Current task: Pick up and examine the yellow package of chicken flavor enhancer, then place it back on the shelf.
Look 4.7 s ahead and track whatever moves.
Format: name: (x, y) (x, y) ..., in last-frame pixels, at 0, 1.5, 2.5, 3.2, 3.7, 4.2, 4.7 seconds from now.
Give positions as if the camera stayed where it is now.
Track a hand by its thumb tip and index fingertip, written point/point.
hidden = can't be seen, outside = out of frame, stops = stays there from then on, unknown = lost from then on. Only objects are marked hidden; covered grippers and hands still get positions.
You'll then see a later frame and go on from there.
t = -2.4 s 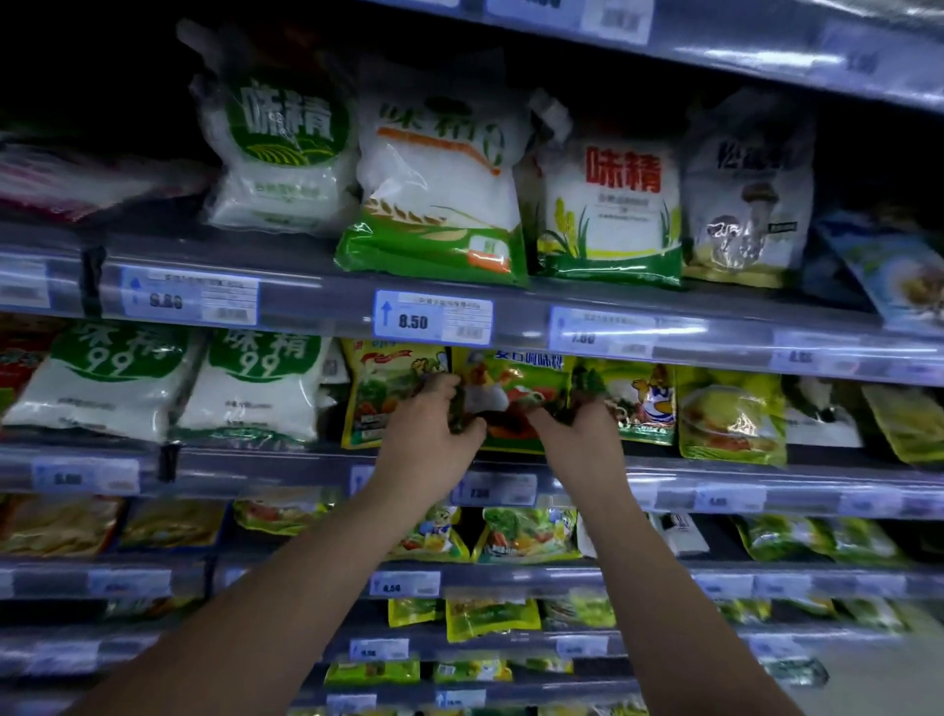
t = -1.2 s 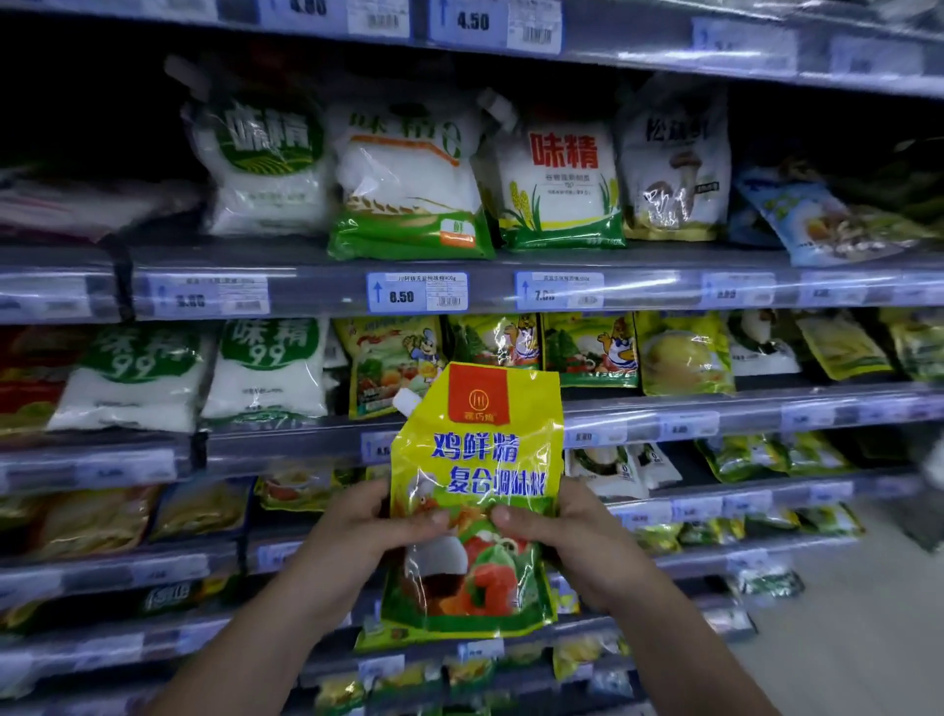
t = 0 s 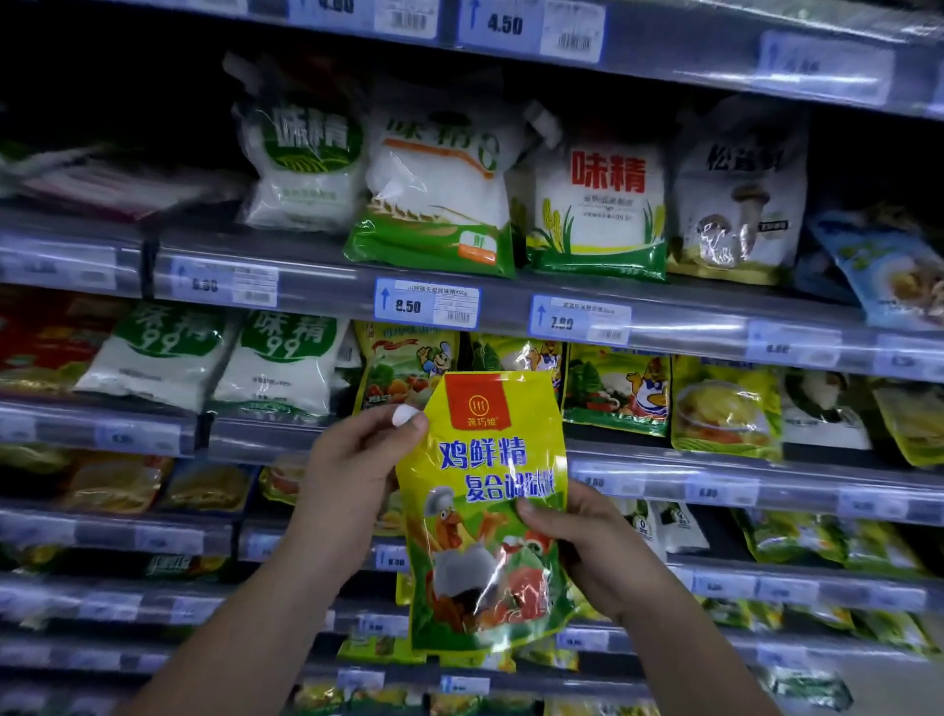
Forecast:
yellow spouted seasoning pouch with red top label: (484, 509) (516, 386) (504, 382) stops
yellow spouted pouch with green top and cartoon chicken: (618, 388) (614, 388) (653, 395) (657, 495) (631, 541) (638, 540) (627, 533)
left hand: (424, 418)/(424, 411) (498, 403)/(469, 365) (564, 415)/(561, 408) (648, 528)/(639, 495) (605, 473)/(587, 460) (619, 478)/(599, 462) (660, 465)/(658, 420)
right hand: (513, 515)/(502, 499) (609, 379)/(609, 383) (696, 364)/(705, 370) (720, 464)/(680, 451) (695, 466)/(688, 471) (722, 448)/(707, 439) (699, 434)/(659, 443)

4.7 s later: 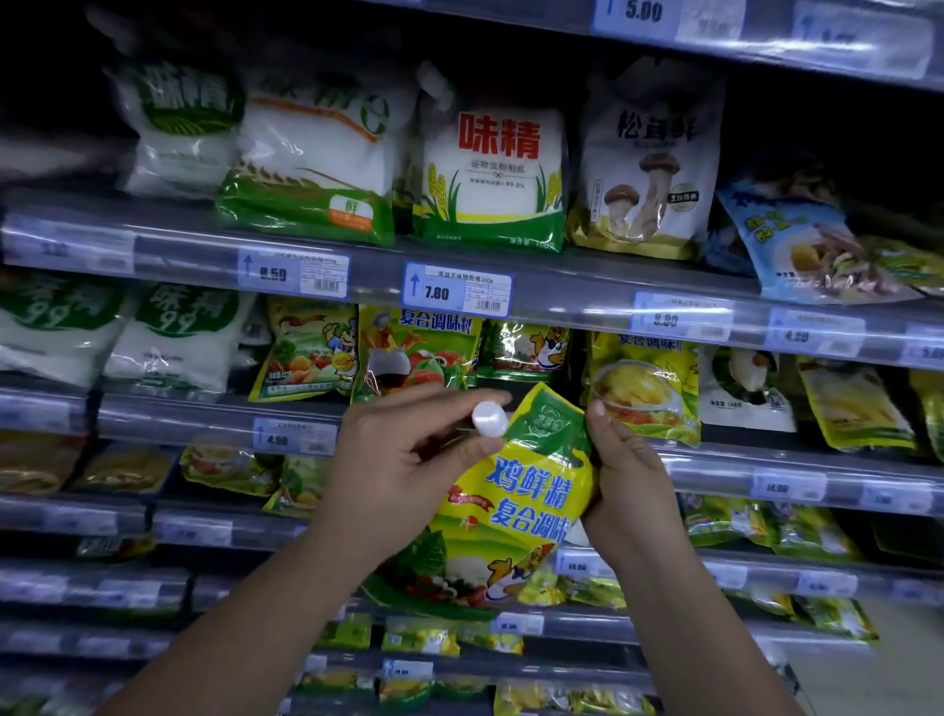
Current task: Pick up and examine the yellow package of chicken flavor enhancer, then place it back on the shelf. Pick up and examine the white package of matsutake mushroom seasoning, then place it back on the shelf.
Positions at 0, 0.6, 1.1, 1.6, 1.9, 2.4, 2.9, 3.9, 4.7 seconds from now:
yellow spouted pouch with green top and cartoon chicken: (494, 509) (532, 409) (523, 371) (522, 374) (514, 375) stops
yellow spouted chicken seasoning pouch with soup bowl picture: (643, 387) (643, 387) (643, 387) (643, 387) (643, 387) (667, 386) (813, 452) outside (795, 442)
left hand: (500, 435)/(503, 388) (496, 379)/(472, 361) (514, 388)/(473, 349) (493, 410)/(489, 380) (568, 429)/(578, 402) (649, 421)/(632, 381) (807, 488)/(762, 454) (888, 496)/(881, 487) (758, 462)/(740, 447)
right hand: (585, 409)/(552, 420) (550, 459)/(548, 434) (537, 384)/(571, 363) (578, 379)/(592, 365) (658, 402)/(690, 400) (667, 379)/(690, 360) (814, 456)/(779, 442) (935, 499)/(881, 493) (766, 477)/(734, 452)

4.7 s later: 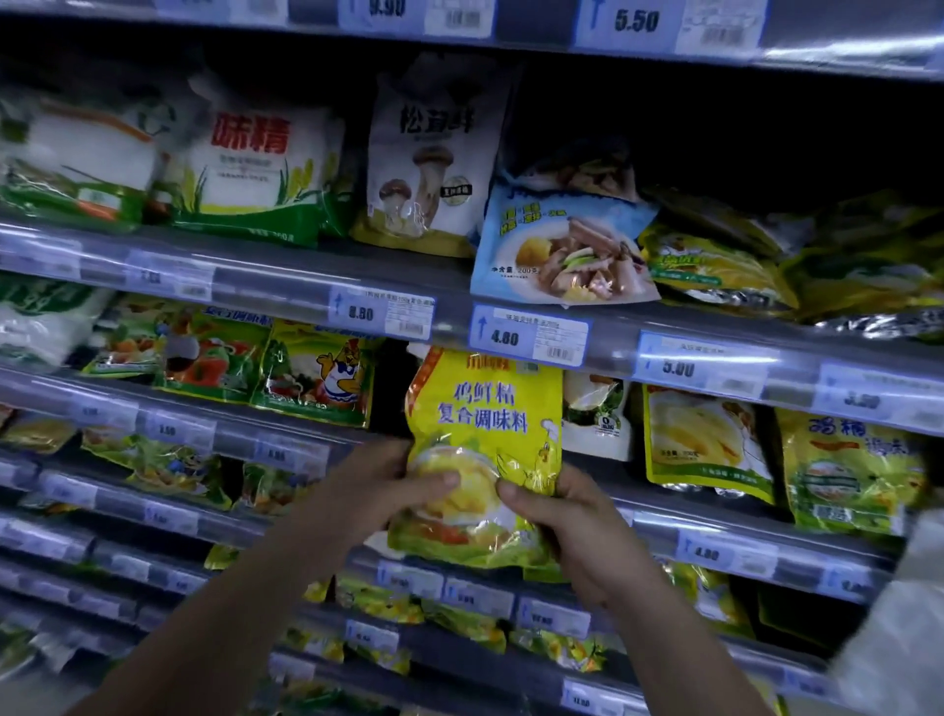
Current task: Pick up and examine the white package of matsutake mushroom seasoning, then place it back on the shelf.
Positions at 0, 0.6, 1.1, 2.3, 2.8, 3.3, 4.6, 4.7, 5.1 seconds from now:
yellow spouted chicken seasoning pouch with soup bowl picture: (481, 455) (432, 398) stops
white matsutake seasoning packet: (596, 413) (596, 413) (596, 413) (591, 416) (572, 440) (562, 503) (575, 527) (578, 508) (563, 479)
left hand: (461, 476)/(465, 459) (417, 401)/(388, 363) (412, 403)/(393, 360) (576, 423)/(571, 414) (534, 464)/(541, 456) (566, 542)/(564, 486) (510, 435)/(520, 439) (568, 505)/(573, 490) (554, 486)/(544, 486)
right hand: (497, 496)/(487, 467) (452, 389)/(473, 378) (448, 388)/(483, 380) (640, 485)/(638, 469) (613, 451)/(629, 457) (591, 548)/(578, 511) (620, 528)/(598, 497) (616, 510)/(596, 481) (596, 540)/(592, 476)

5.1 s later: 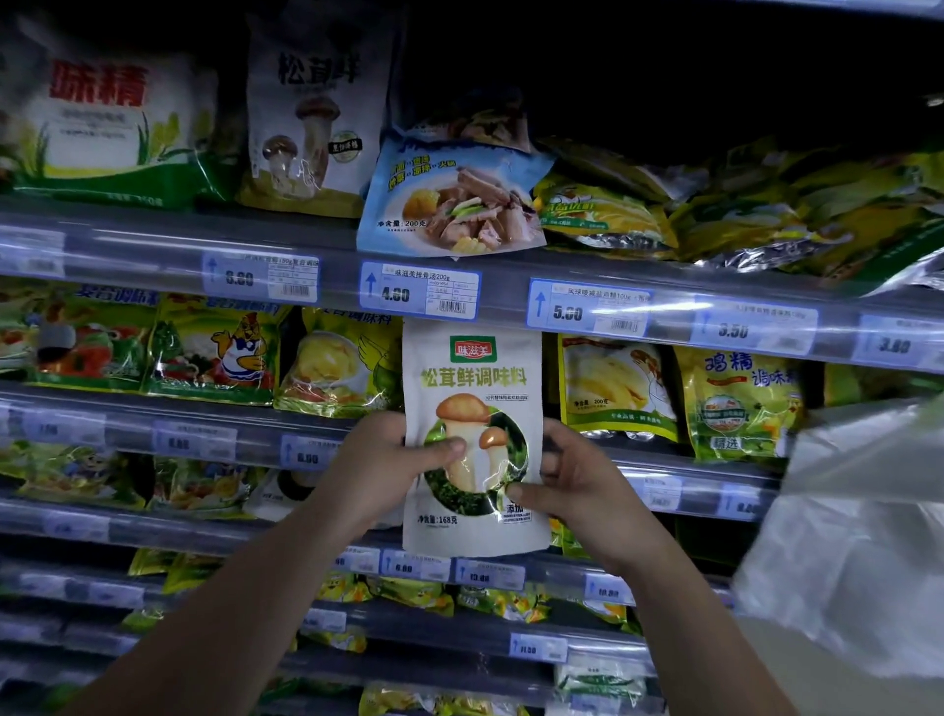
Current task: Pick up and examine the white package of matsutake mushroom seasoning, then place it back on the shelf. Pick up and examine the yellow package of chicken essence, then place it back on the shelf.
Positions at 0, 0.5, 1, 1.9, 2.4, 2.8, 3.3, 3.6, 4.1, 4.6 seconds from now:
white matsutake seasoning packet: (474, 435) (479, 385) (480, 368) stops
yellow spouted chicken flavor pouch with red lettering: (615, 387) (615, 387) (615, 387) (610, 389) (613, 390) (614, 388) (621, 409) (643, 464) (684, 535) (701, 578)
left hand: (465, 444)/(458, 445) (459, 404)/(434, 394) (467, 391)/(435, 369) (467, 415)/(480, 378) (603, 398)/(574, 356) (626, 389)/(602, 354) (604, 443)/(592, 401) (633, 500)/(566, 450) (641, 502)/(634, 507) (615, 458)/(617, 474)
right hand: (508, 492)/(505, 431) (507, 409)/(521, 379) (510, 379)/(523, 348) (641, 420)/(630, 398) (663, 440)/(659, 416) (659, 439)/(660, 423) (671, 409)/(685, 412) (662, 488)/(641, 458) (705, 547)/(674, 532) (723, 497)/(701, 515)

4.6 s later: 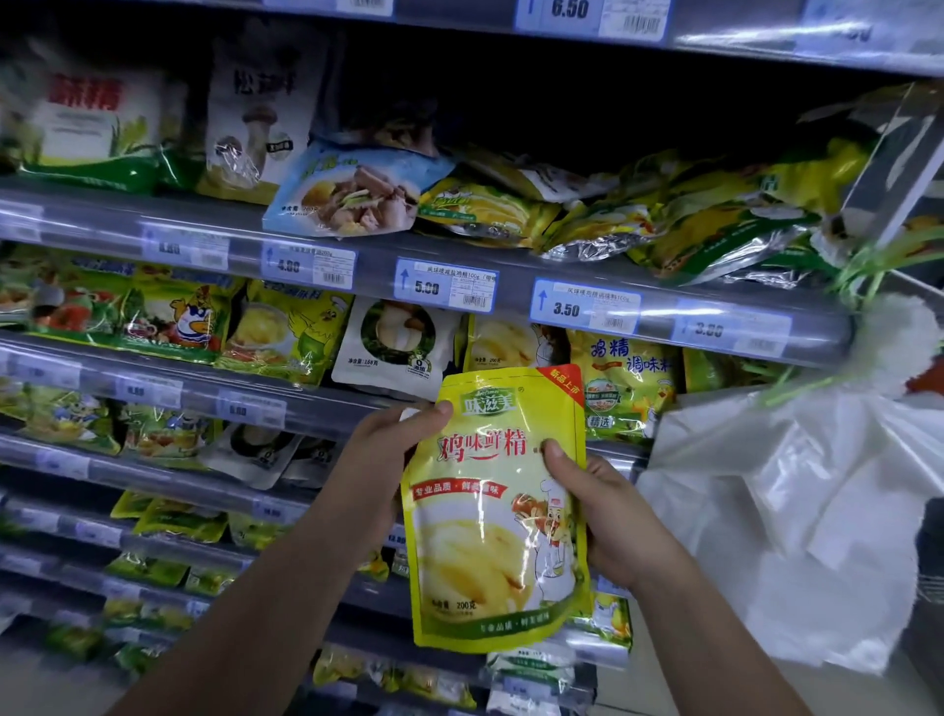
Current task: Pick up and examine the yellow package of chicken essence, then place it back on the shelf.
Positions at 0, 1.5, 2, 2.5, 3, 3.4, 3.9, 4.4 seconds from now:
yellow spouted chicken flavor pouch with red lettering: (496, 509) (486, 374) (489, 355) (491, 355) stops
yellow chicken essence packet with chef chicken: (622, 385) (622, 385) (622, 385) (622, 385) (623, 383) (617, 386) (564, 403) (555, 422)
left hand: (450, 410)/(457, 426) (473, 408)/(468, 382) (485, 389)/(450, 335) (465, 398)/(438, 345) (618, 406)/(577, 363) (614, 386)/(609, 378) (540, 385)/(546, 373) (519, 464)/(523, 437)
right hand: (544, 451)/(520, 464) (511, 432)/(519, 402) (502, 382)/(535, 383) (529, 389)/(561, 361) (665, 441)/(653, 412) (667, 449)/(655, 417) (619, 393)/(618, 408) (582, 425)/(579, 398)

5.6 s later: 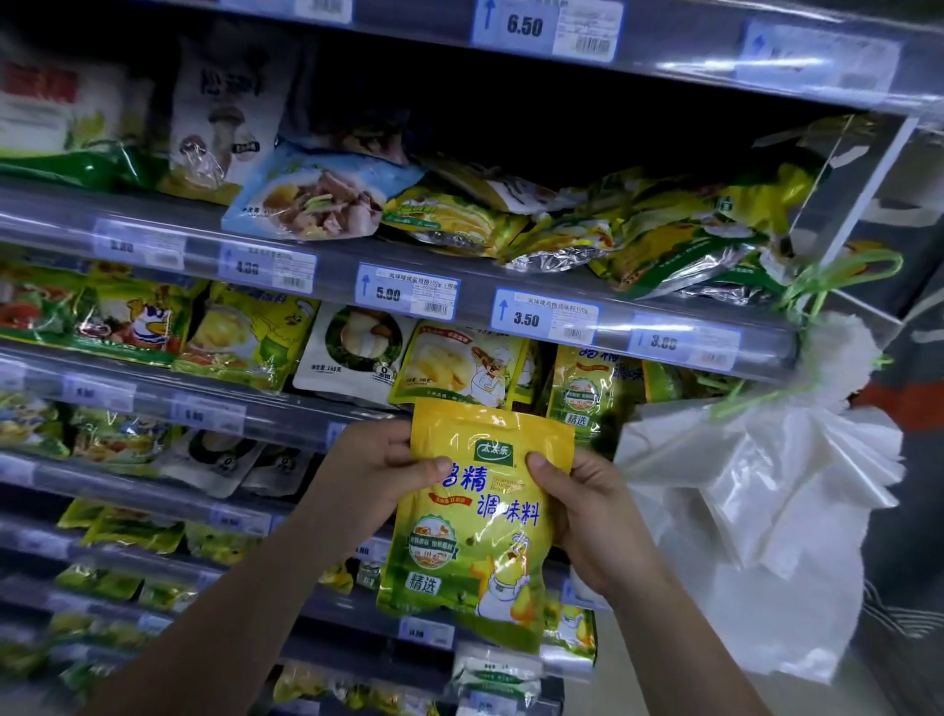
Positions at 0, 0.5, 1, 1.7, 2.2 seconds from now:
yellow chicken essence packet with chef chicken: (476, 521) (479, 515) (485, 526) (519, 397) (547, 385)
left hand: (447, 464)/(457, 453) (428, 395)/(442, 409) (433, 399)/(447, 401) (505, 428)/(487, 387) (546, 402)/(518, 359)
right hand: (530, 458)/(510, 452) (541, 437)/(514, 433) (548, 438)/(517, 439) (536, 420)/(565, 392) (582, 422)/(582, 379)

